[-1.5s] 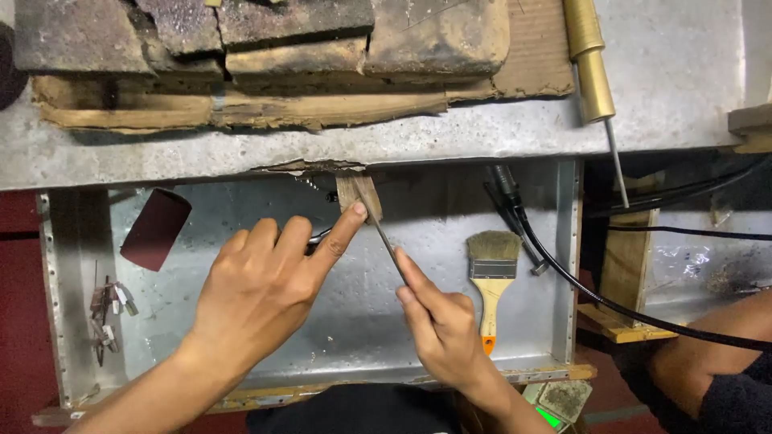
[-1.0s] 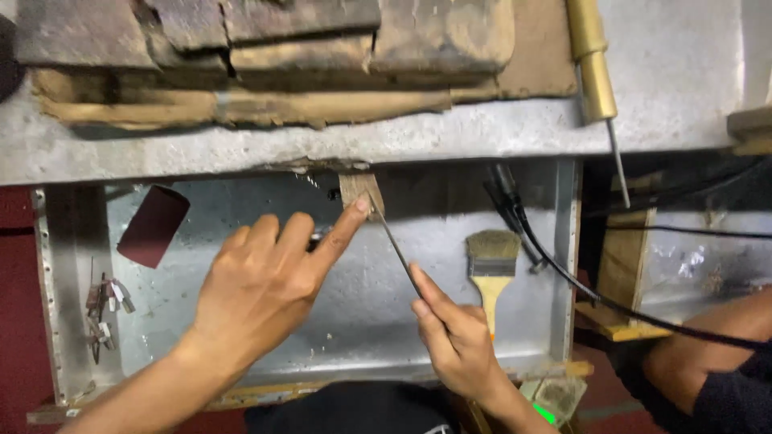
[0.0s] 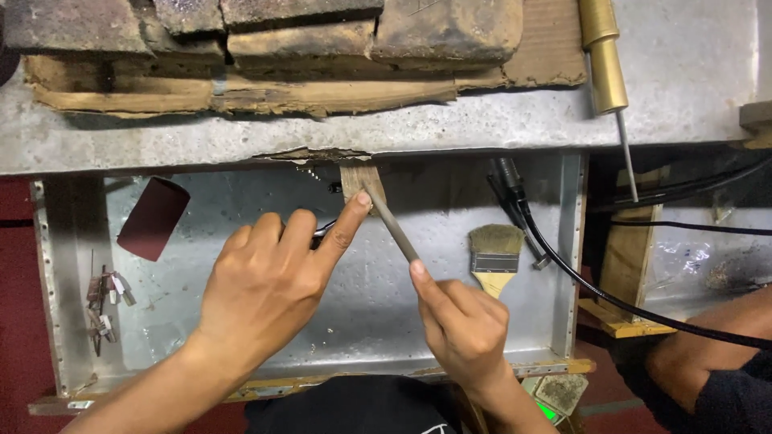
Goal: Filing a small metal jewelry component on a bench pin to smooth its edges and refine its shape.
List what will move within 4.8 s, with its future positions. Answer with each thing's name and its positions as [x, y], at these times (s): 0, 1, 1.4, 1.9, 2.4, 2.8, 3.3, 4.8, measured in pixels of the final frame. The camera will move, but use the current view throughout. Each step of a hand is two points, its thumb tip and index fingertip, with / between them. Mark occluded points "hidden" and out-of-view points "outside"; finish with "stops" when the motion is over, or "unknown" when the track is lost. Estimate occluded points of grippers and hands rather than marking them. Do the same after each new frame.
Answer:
steel hand file: [399, 237] [405, 245] [404, 242] [399, 233] [402, 238] [405, 236] [451, 242] [421, 253]
dark-handled pliers: [321, 233] [320, 233] [321, 233] [318, 232] [322, 229] [311, 243] [348, 343] [315, 242]
tiny metal jewelry piece: hidden hidden hidden hidden hidden [369, 213] [403, 295] [374, 207]
left hand: [294, 235]/[363, 197] [290, 238]/[363, 197] [292, 235]/[366, 195] [291, 231]/[362, 196] [296, 229]/[365, 194] [320, 258]/[355, 208] [352, 370]/[390, 289] [309, 251]/[359, 204]
right hand: [427, 279]/[417, 266] [432, 290]/[429, 280] [436, 280]/[424, 270] [420, 278]/[421, 256] [422, 281]/[424, 266] [429, 279]/[428, 268] [418, 308]/[421, 286] [448, 301]/[451, 287]

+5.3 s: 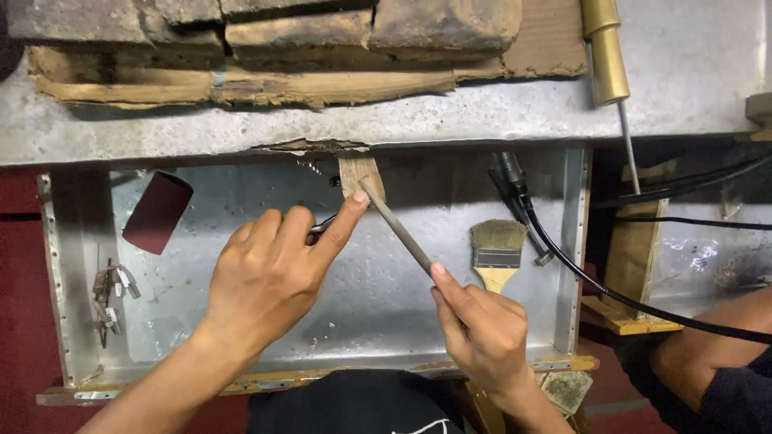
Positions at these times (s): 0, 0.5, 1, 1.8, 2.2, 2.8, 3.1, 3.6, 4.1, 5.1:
steel hand file: [404, 236] [398, 225] [404, 242] [389, 223] [388, 217] [396, 236] [399, 238] [387, 228] [394, 237] [398, 229]
left hand: [291, 231]/[360, 195] [291, 229]/[361, 192] [288, 232]/[358, 195] [284, 228]/[357, 194] [284, 225]/[361, 193] [282, 228]/[361, 193] [285, 226]/[362, 194] [288, 223]/[363, 192] [281, 235]/[360, 196] [335, 241]/[355, 191]
right hand: [438, 286]/[439, 268] [430, 275]/[431, 257] [435, 295]/[436, 277] [412, 279]/[420, 251] [419, 280]/[414, 241] [424, 298]/[418, 258] [428, 306]/[422, 263] [414, 284]/[403, 240] [419, 298]/[410, 255] [415, 294]/[421, 255]

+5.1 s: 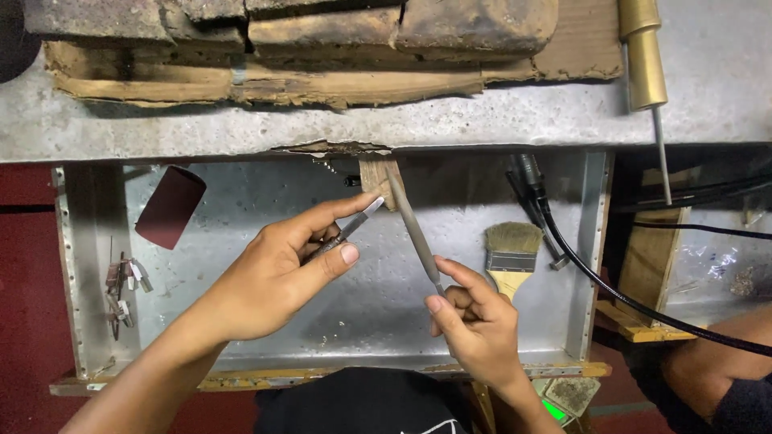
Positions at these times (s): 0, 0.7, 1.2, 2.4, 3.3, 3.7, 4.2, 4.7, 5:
steel hand file: [415, 233] [415, 240] [402, 224] [416, 240] [407, 237] [453, 216] [501, 243] [502, 236] [422, 219]
dark-handled pliers: [341, 235] [340, 229] [343, 227] [342, 228] [340, 230] [351, 277] [381, 370] [380, 368] [336, 262]
tiny metal jewelry piece: [382, 199] hidden hidden hidden hidden hidden [452, 338] [445, 331] [390, 222]
left hand: [355, 248]/[375, 195] [315, 230]/[381, 197] [312, 230]/[383, 197] [314, 228]/[384, 197] [306, 231]/[378, 202] [352, 302]/[381, 235] [386, 392]/[428, 326] [381, 396]/[424, 329] [357, 277]/[380, 218]
right hand: [431, 301]/[439, 260] [440, 305]/[438, 270] [430, 282]/[428, 249] [444, 296]/[441, 263] [432, 294]/[428, 260] [449, 285]/[453, 249] [451, 338]/[443, 325] [444, 334]/[441, 325] [443, 292]/[437, 252]

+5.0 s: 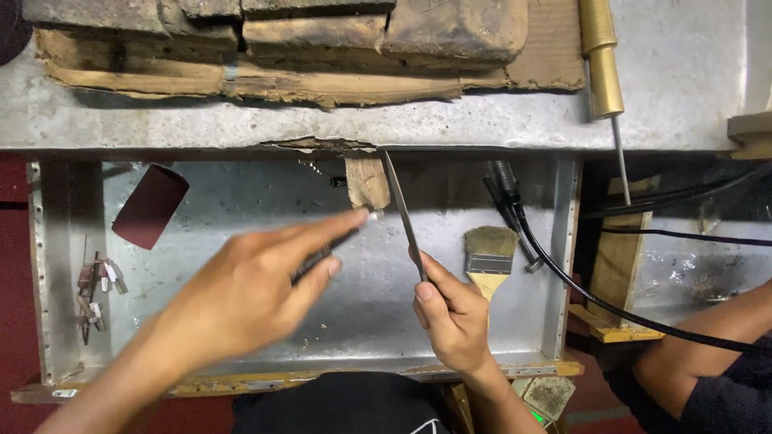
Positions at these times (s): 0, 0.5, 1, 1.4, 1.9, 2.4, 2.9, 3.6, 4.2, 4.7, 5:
steel hand file: [404, 217] [391, 238] [389, 235] [391, 248] [384, 223] [387, 247] [394, 243] [427, 241] [476, 281] [490, 257] [470, 237]
dark-handled pliers: [321, 253] [319, 227] [315, 234] [322, 247] [324, 246] [325, 247] [313, 237] [345, 339] [356, 356] [358, 341] [353, 347]
tiny metal jewelry piece: [374, 216] [369, 198] [365, 197] [369, 200] [367, 201] [362, 203] [361, 200] [403, 320] [417, 344] [413, 322] [408, 320]
left hand: [341, 268]/[364, 212] [327, 240]/[361, 195] [331, 246]/[360, 193] [337, 251]/[359, 195] [338, 249]/[356, 196] [338, 254]/[354, 199] [328, 244]/[359, 193] [358, 351]/[387, 308] [346, 362]/[395, 329] [353, 348]/[389, 309] [354, 361]/[390, 316]
right hand: [424, 287]/[419, 249] [409, 293]/[408, 259] [409, 291]/[409, 259] [404, 308]/[407, 275] [391, 285]/[397, 247] [393, 303]/[398, 268] [412, 299]/[412, 265] [415, 320]/[403, 295] [414, 347]/[412, 338] [410, 328]/[414, 315] [409, 328]/[406, 312]

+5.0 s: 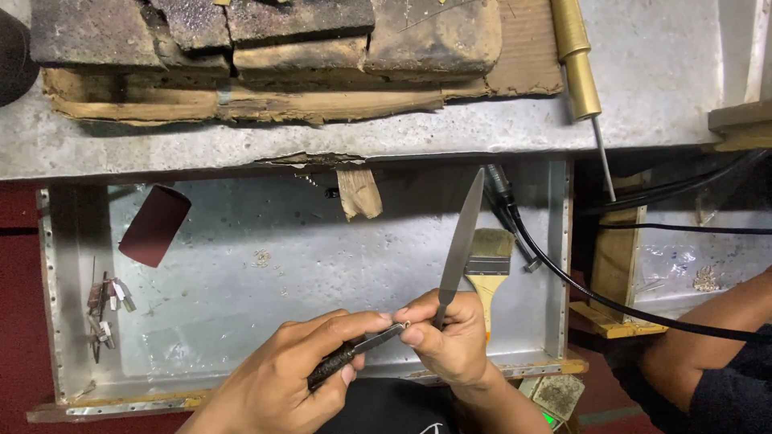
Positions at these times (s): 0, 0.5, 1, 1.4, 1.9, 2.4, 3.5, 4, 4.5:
steel hand file: [462, 241] [413, 224] [397, 243] [384, 229] [400, 248] [384, 238] [378, 226] [391, 241] [390, 242]
dark-handled pliers: [351, 352] [302, 267] [320, 227] [321, 228] [321, 230] [320, 229] [312, 237] [316, 240] [320, 245]
tiny metal jewelry piece: [405, 324] hidden hidden hidden hidden hidden hidden [359, 208] [360, 208]
left hand: [353, 366]/[386, 321] [322, 276]/[348, 238] [282, 230]/[364, 202] [288, 230]/[361, 201] [286, 233]/[362, 199] [289, 230]/[358, 199] [280, 237]/[353, 202] [326, 251]/[349, 208] [332, 256]/[351, 207]
right hand: [407, 332]/[403, 317] [423, 289]/[439, 253] [423, 297]/[417, 259] [409, 290]/[406, 253] [423, 303]/[422, 269] [406, 295]/[404, 258] [407, 287]/[405, 250] [416, 299]/[415, 266] [407, 288]/[408, 258]

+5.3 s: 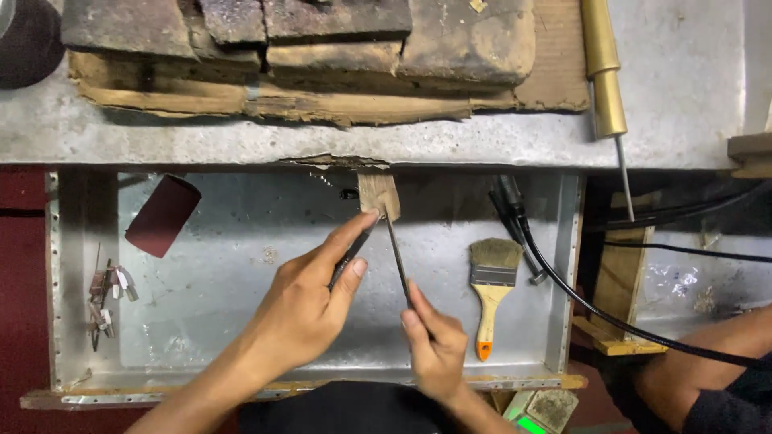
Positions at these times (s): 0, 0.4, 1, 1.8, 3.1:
steel hand file: [398, 258] [394, 256] [405, 256] [404, 246] [469, 241]
dark-handled pliers: [351, 252] [352, 258] [349, 256] [344, 254] [374, 343]
tiny metal jewelry piece: [382, 216] [384, 216] [382, 215] [382, 218] [422, 319]
left hand: [361, 266]/[371, 215] [363, 266]/[371, 216] [361, 266]/[372, 214] [354, 264]/[374, 214] [355, 360]/[401, 306]
right hand: [407, 316]/[412, 286] [393, 309]/[406, 281] [421, 308]/[426, 281] [420, 297]/[424, 269] [432, 317]/[422, 314]

